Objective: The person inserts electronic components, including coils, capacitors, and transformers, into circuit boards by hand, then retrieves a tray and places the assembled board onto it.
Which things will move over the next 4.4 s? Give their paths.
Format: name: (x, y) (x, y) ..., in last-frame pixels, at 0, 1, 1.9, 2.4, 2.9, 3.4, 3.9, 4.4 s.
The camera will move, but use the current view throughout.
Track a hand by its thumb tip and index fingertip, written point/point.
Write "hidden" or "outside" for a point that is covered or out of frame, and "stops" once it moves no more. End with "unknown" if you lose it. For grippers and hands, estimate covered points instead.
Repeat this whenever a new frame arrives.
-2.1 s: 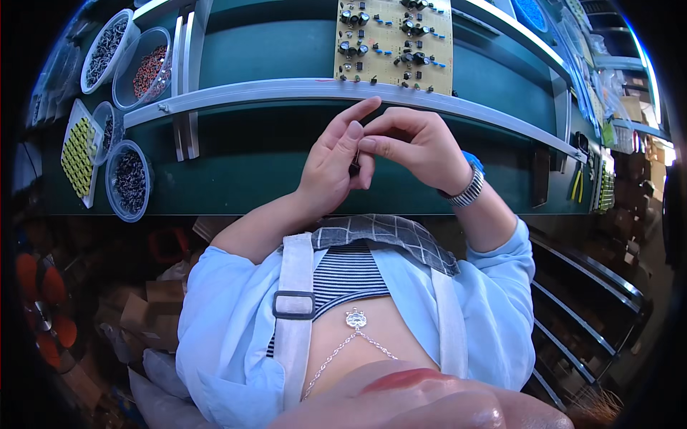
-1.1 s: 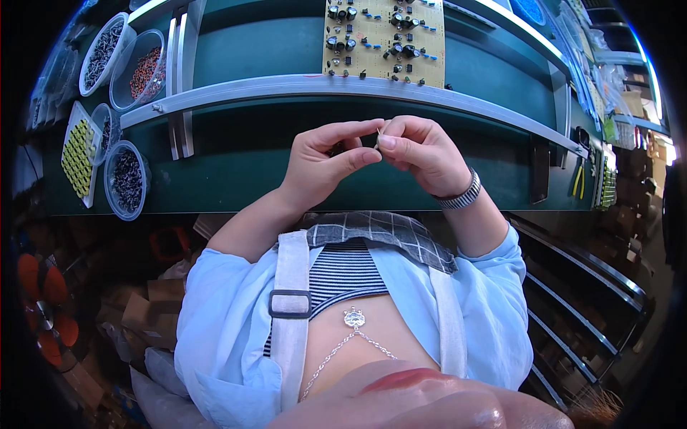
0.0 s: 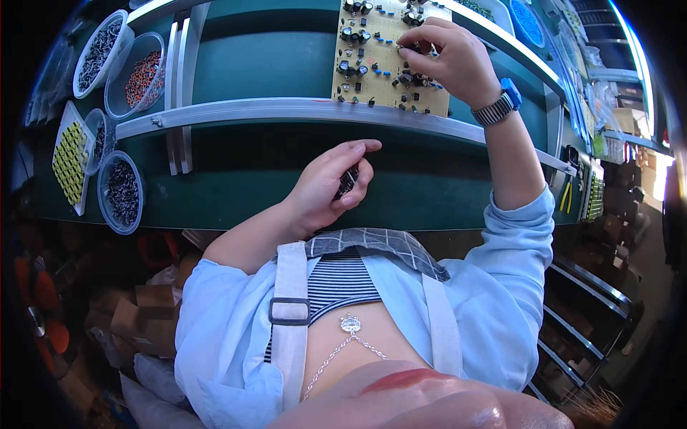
bunch of small black capacitors: (347, 182) (347, 186) (342, 175) (338, 173) (334, 171) (344, 175) stops
small black capacitor: hidden hidden (383, 162) (371, 145) (388, 70) (399, 18) stops
left hand: (358, 144)/(378, 148) (341, 124)/(383, 149) (372, 166)/(381, 149) (357, 150)/(366, 143) (353, 140)/(368, 136) (352, 141)/(370, 137) stops
right hand: (404, 52)/(405, 40) (369, 165)/(364, 153) (392, 158)/(384, 164) (378, 156)/(380, 137) (392, 106)/(387, 88) (404, 25)/(403, 14) stops

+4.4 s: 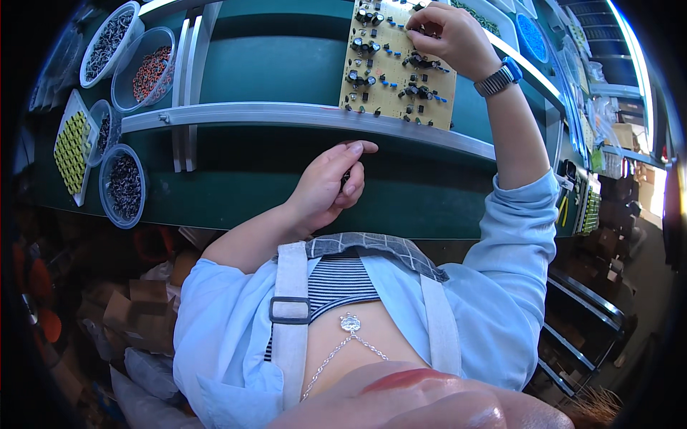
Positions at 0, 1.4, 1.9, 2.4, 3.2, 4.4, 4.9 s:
small black capacitor: hidden (371, 152) (371, 145) (375, 165) (373, 167) (403, 46) (414, 8)
left hand: (356, 144)/(375, 150) (362, 148)/(378, 139) (354, 143)/(379, 155) (365, 167)/(369, 144) (365, 173)/(367, 159) (351, 139)/(370, 140) (355, 151)/(375, 160)
right hand: (414, 34)/(415, 29) (386, 153)/(380, 139) (382, 156)/(378, 139) (385, 165)/(379, 161) (385, 165)/(374, 164) (402, 62)/(404, 48) (419, 13)/(423, 8)

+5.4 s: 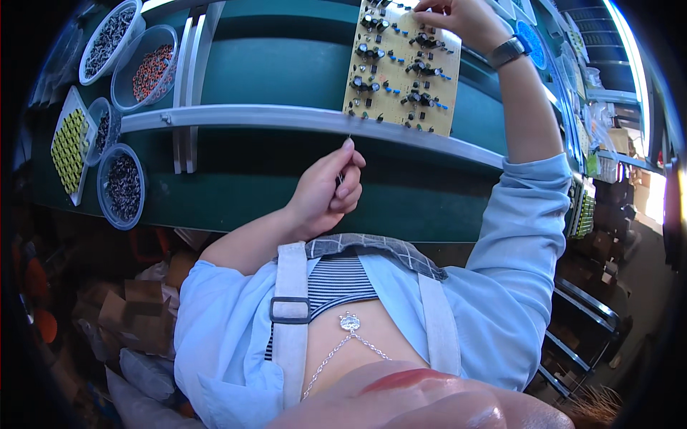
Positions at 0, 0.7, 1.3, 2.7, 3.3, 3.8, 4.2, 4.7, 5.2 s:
bunch of small black capacitors: (340, 180) (310, 177) hidden (367, 185) (365, 188) (362, 174) (360, 162) hidden hidden
small black capacitor: hidden (349, 143) (393, 164) (442, 98) (437, 101) stops
left hand: (344, 141)/(360, 164) (312, 145)/(329, 147) (376, 162)/(379, 155) (381, 150)/(395, 152) (383, 156)/(396, 156) (380, 152)/(391, 165) (385, 158)/(390, 157) (389, 176)/(396, 156) (376, 154)/(388, 148)
right hand: (419, 16)/(425, 8) (351, 150)/(357, 141) (394, 167)/(392, 156) (446, 104)/(444, 95) (438, 105)/(439, 96) (394, 170)/(397, 151) (411, 166)/(404, 165) (407, 167)/(398, 168) (396, 165)/(403, 150)

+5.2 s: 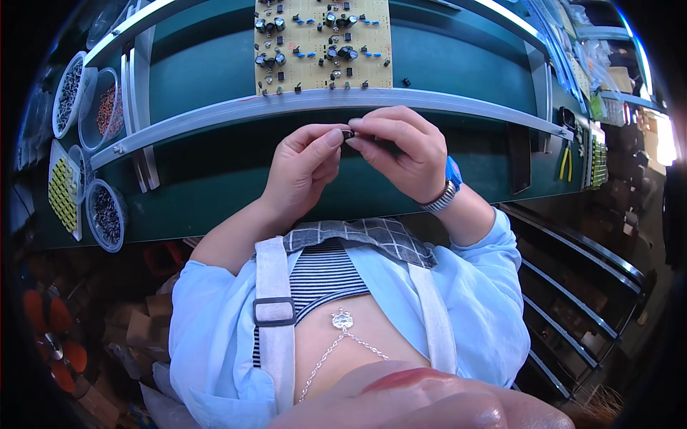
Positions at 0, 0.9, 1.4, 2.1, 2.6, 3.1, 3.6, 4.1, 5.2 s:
bunch of small black capacitors: hidden (331, 170) (332, 163) (330, 159) (329, 157) (327, 154) (325, 155) hidden hidden
small black capacitor: (348, 133) (387, 28) (390, 26) (386, 23) (383, 24) (381, 29) stops
small black capacitor: hidden hidden hidden hidden hidden hidden (338, 140) (352, 131) (347, 126)
left hand: (332, 137)/(347, 127) (340, 137)/(359, 134) (342, 133)/(361, 129) (341, 127)/(359, 123) unknown
right hand: (356, 144)/(357, 125) (398, 38)/(397, 26) (396, 34)/(397, 23) (401, 32)/(393, 18) (393, 31)/(390, 18) (379, 93)/(369, 74) (352, 146)/(346, 132) (356, 137)/(351, 132) (361, 123)/(356, 106)

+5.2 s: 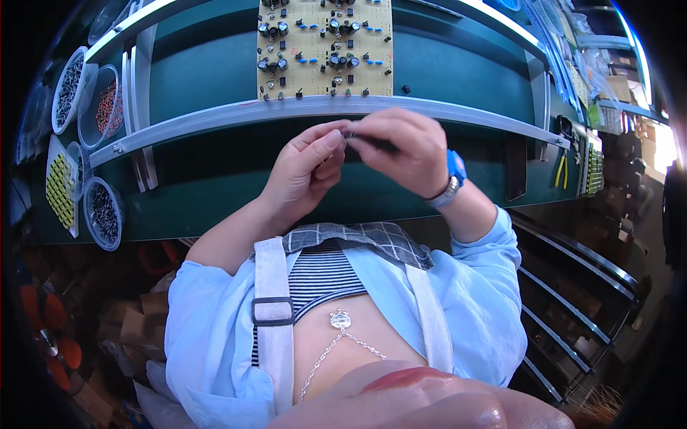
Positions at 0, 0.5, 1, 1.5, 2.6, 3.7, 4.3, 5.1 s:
bunch of small black capacitors: hidden (327, 175) (326, 176) (328, 176) hidden (329, 177) (323, 157) (322, 152)
small black capacitor: (348, 134) (395, 10) (393, 11) (393, 13) (388, 10) (389, 12) (384, 10) (384, 10)
right hand: (362, 131)/(358, 115) (405, 23)/(400, 10) (399, 22)/(398, 9) (402, 22)/(398, 11) (397, 14)/(394, 7) (396, 22)/(395, 9) (336, 182)/(323, 175) (331, 173)/(321, 160)

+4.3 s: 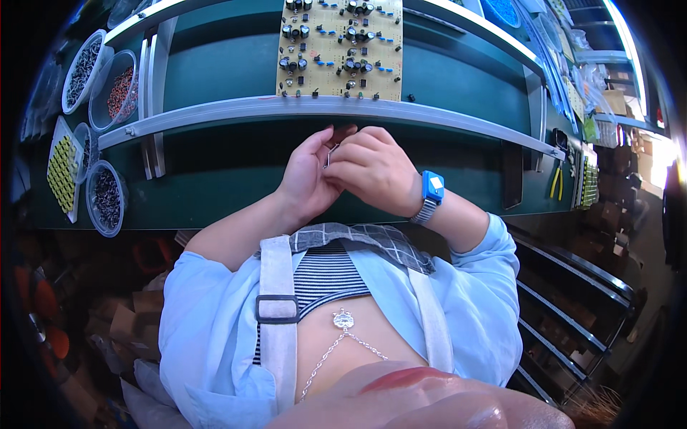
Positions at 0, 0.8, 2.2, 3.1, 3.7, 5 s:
bunch of small black capacitors: (328, 157) (327, 152) hidden (331, 173) (333, 170) hidden
small black capacitor: hidden (322, 168) (347, 134) (406, 3) (407, 3) hidden
left hand: (326, 128)/(354, 126) (323, 126)/(351, 128) (332, 133)/(340, 137) (339, 148)/(359, 138) (342, 143)/(360, 136) unknown
right hand: (340, 181)/(329, 173) (336, 172)/(328, 158) (355, 145)/(356, 126) (414, 10)/(413, 1) (411, 9)/outside (365, 187)/(362, 180)

